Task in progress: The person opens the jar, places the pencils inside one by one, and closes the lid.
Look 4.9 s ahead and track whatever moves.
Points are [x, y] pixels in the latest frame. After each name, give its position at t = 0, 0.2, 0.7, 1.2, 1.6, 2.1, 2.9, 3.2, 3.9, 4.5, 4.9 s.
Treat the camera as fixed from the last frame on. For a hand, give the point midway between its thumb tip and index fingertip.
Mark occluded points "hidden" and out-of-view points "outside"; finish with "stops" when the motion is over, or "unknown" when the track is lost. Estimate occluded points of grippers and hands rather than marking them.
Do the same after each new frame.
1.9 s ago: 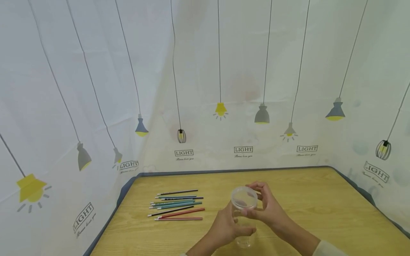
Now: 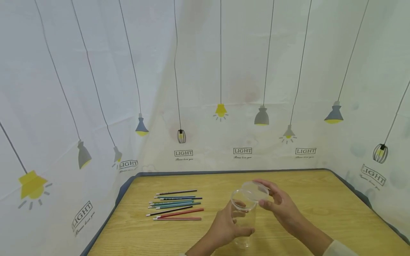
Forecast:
clear round plastic lid: [255, 191] [259, 190] [271, 189] [286, 188] [299, 189] [312, 195] [317, 204] [318, 205] [320, 206] [320, 210] [320, 210]
right hand: [253, 187] [257, 187] [269, 185] [283, 185] [295, 185] [309, 189] [315, 199] [315, 201] [317, 202] [311, 194] [300, 190]

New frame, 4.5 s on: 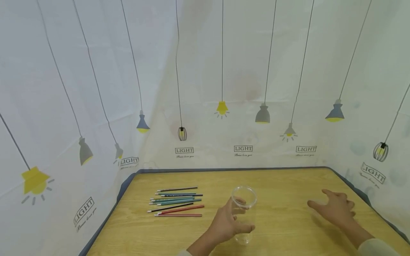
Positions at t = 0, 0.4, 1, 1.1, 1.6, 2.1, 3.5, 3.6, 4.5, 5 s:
dark red striped pencil: [179, 215] [179, 215] [179, 215] [179, 215] [179, 215] [179, 215] [179, 215] [179, 215] [180, 215] [185, 204]
left hand: [248, 211] [249, 211] [248, 211] [248, 211] [249, 210] [248, 211] [218, 209] [207, 208] [179, 208] [184, 196]
right hand: [311, 192] [300, 188] [276, 188] [272, 190] [246, 197] [233, 194] stops

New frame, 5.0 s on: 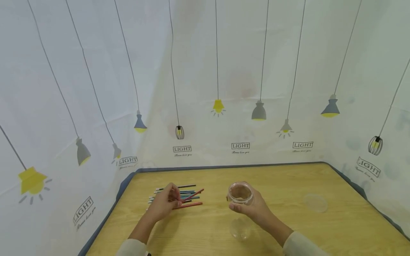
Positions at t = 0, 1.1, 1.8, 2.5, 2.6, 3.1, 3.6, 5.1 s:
dark red striped pencil: [183, 201] [197, 153] [218, 147] [227, 151] [228, 152] [229, 155] [230, 171] [241, 209]
left hand: [182, 194] [194, 154] [214, 150] [222, 154] [223, 154] [224, 156] [225, 158] [214, 155]

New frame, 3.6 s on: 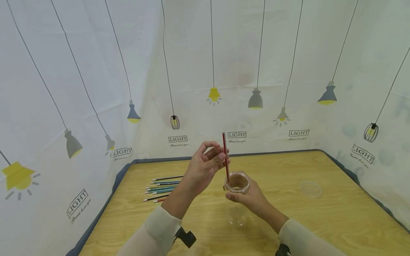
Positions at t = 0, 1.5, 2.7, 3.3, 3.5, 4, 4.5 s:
dark red striped pencil: [227, 162] [237, 199] stops
left hand: [221, 149] [209, 147] [193, 178] [184, 186] [182, 189] [180, 190] [179, 191]

